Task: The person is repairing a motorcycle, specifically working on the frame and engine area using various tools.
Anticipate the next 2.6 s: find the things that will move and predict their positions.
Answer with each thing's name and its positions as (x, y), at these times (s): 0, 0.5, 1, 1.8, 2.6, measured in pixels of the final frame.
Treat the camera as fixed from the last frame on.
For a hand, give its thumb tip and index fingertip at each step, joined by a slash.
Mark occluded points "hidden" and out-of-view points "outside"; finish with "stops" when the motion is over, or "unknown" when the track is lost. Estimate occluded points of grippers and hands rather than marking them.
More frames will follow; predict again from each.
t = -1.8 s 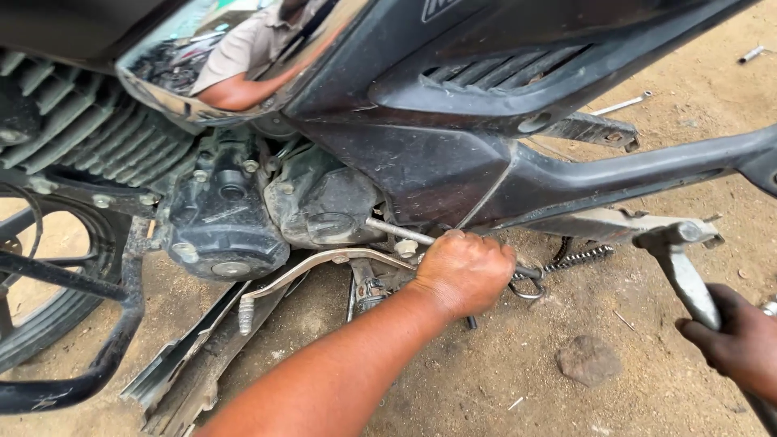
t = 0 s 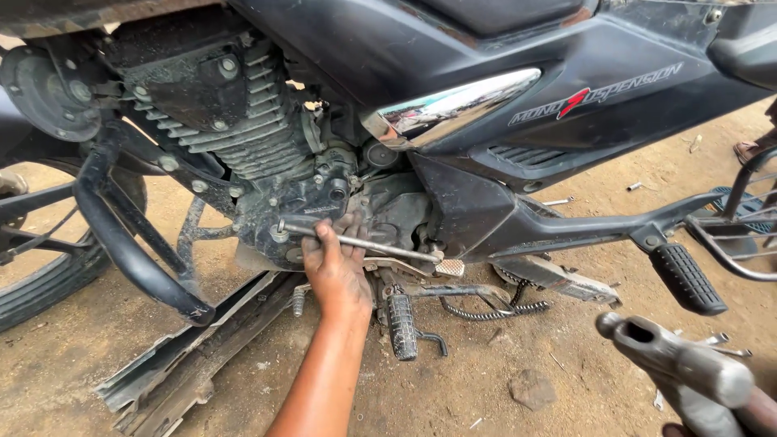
ball-peen hammer: hidden (683, 420) (672, 381) (655, 319) (490, 359)
long steel drift rod: (358, 243) (412, 259) (443, 356) (454, 342) hidden
left hand: (322, 222)/(329, 221) (425, 266)/(432, 261) (459, 370)/(469, 357) (461, 351)/(446, 342) (468, 404)/(468, 378)

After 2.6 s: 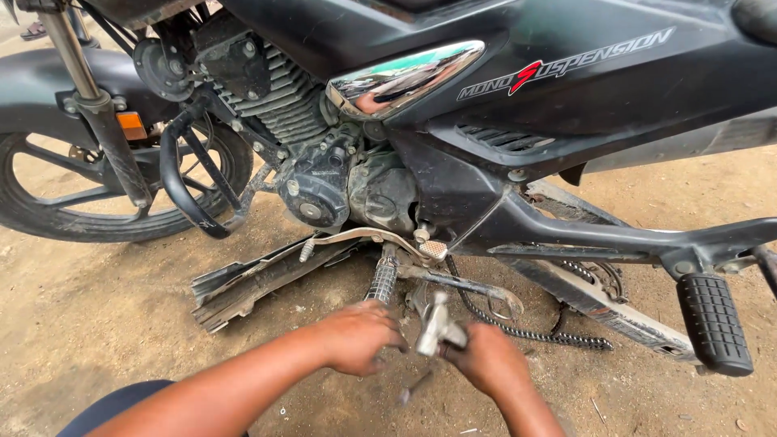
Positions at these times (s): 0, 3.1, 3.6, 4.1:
right hand: (434, 349)/(447, 343) (429, 299)/(429, 298) (432, 301)/(433, 300) (381, 351)/(378, 333)

